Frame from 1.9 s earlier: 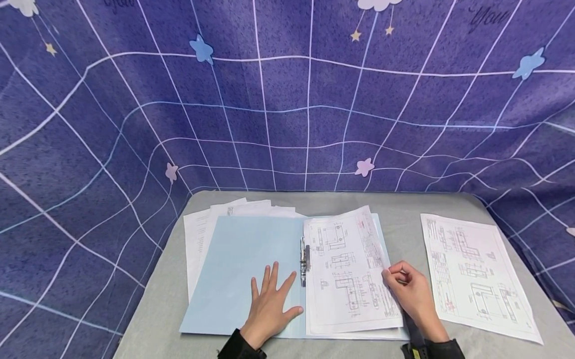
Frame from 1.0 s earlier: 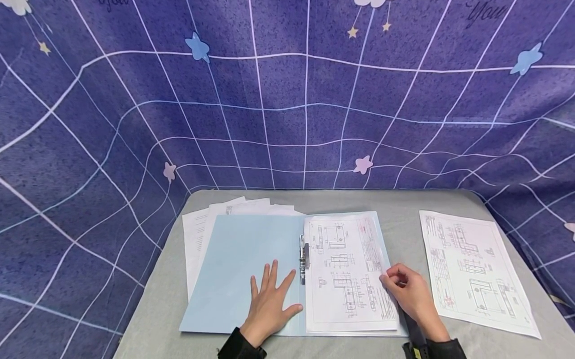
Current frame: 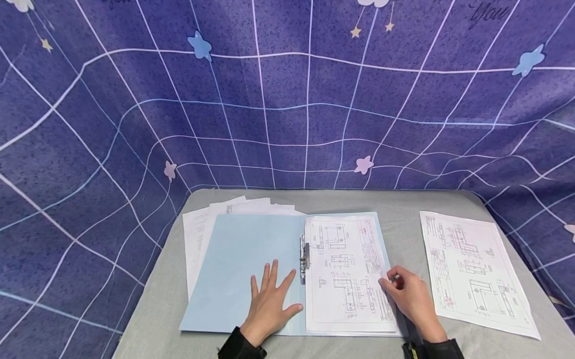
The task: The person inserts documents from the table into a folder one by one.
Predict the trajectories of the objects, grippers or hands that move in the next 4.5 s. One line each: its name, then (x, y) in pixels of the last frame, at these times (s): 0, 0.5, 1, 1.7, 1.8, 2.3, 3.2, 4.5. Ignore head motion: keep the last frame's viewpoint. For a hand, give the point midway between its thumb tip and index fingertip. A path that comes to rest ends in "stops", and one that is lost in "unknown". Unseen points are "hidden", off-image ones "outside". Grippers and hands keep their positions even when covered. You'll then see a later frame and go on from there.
right hand: (378, 281) (378, 278) (378, 281) (378, 280) (378, 280) (396, 272) (465, 271) (490, 286)

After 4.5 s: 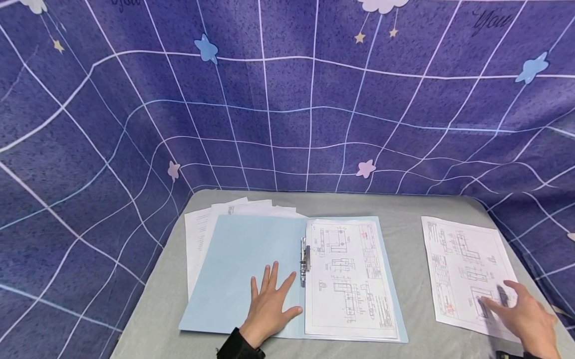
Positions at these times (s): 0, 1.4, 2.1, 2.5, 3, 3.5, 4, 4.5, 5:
technical drawing sheet with red corner stamp: (473, 276) (473, 276) (473, 276) (472, 276) (472, 273) (469, 258) (462, 246) (428, 246) (400, 249)
right hand: (492, 292) (490, 295) (505, 300) (513, 299) (523, 295) (528, 285) (517, 277) (481, 271) (445, 269)

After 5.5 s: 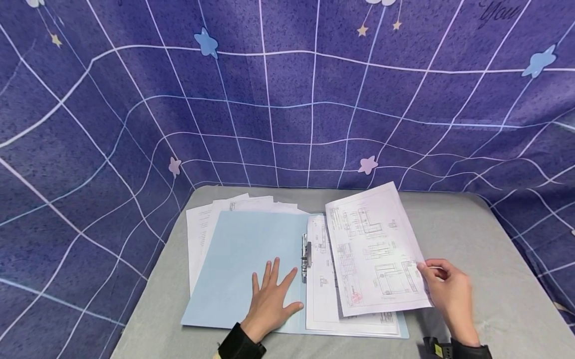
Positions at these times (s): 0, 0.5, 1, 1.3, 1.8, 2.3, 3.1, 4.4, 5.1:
technical drawing sheet with red corner stamp: (375, 252) (358, 258) (351, 261) (350, 263) (350, 266) (349, 268) (349, 270) stops
right hand: (416, 265) (399, 267) (388, 271) (384, 273) (382, 279) (381, 284) (381, 287) (349, 290) (340, 299)

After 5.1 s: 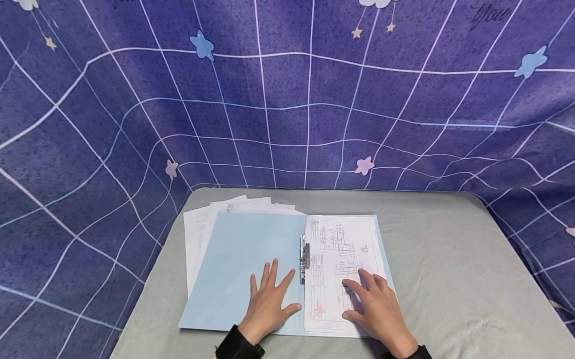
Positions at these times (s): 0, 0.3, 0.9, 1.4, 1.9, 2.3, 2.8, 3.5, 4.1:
left hand: (291, 288) (263, 256) (205, 237) (183, 242) (183, 248) (182, 249) (182, 248) (185, 254) (165, 232)

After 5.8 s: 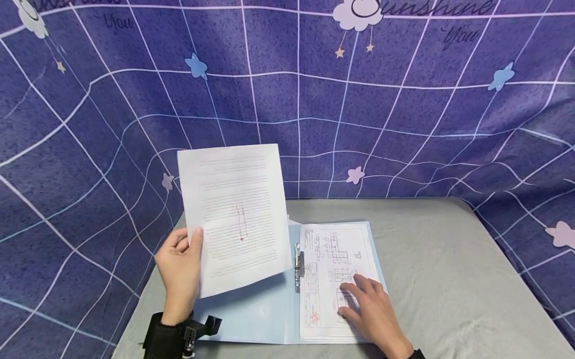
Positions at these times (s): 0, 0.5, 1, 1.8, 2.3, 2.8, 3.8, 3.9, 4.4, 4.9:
text sheet with red marks: (237, 217) (272, 238) (299, 253) (309, 260) (311, 261) (316, 262) (363, 261) (369, 262) (384, 271) (373, 271)
left hand: (193, 228) (229, 245) (256, 255) (267, 260) (269, 262) (273, 264) (294, 301) (297, 304) (300, 313) (300, 314)
right hand: (335, 298) (344, 275) (345, 269) (342, 278) (344, 279) (351, 276) (399, 273) (404, 276) (419, 286) (408, 284)

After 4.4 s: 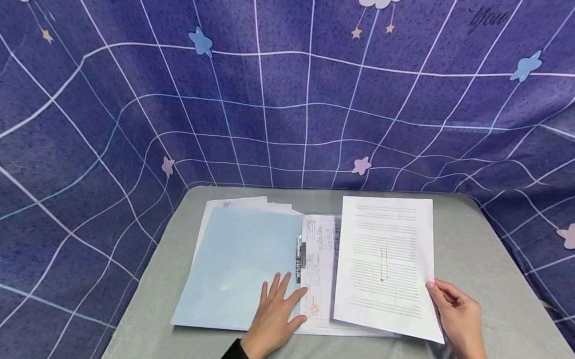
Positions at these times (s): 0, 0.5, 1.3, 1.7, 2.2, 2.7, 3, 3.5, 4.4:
text sheet with red marks: (386, 264) (375, 264) (347, 266) (344, 268) (343, 269) stops
right hand: (421, 281) (410, 278) (380, 274) (375, 274) (375, 276) (380, 272) (361, 269) (335, 287) (333, 292)

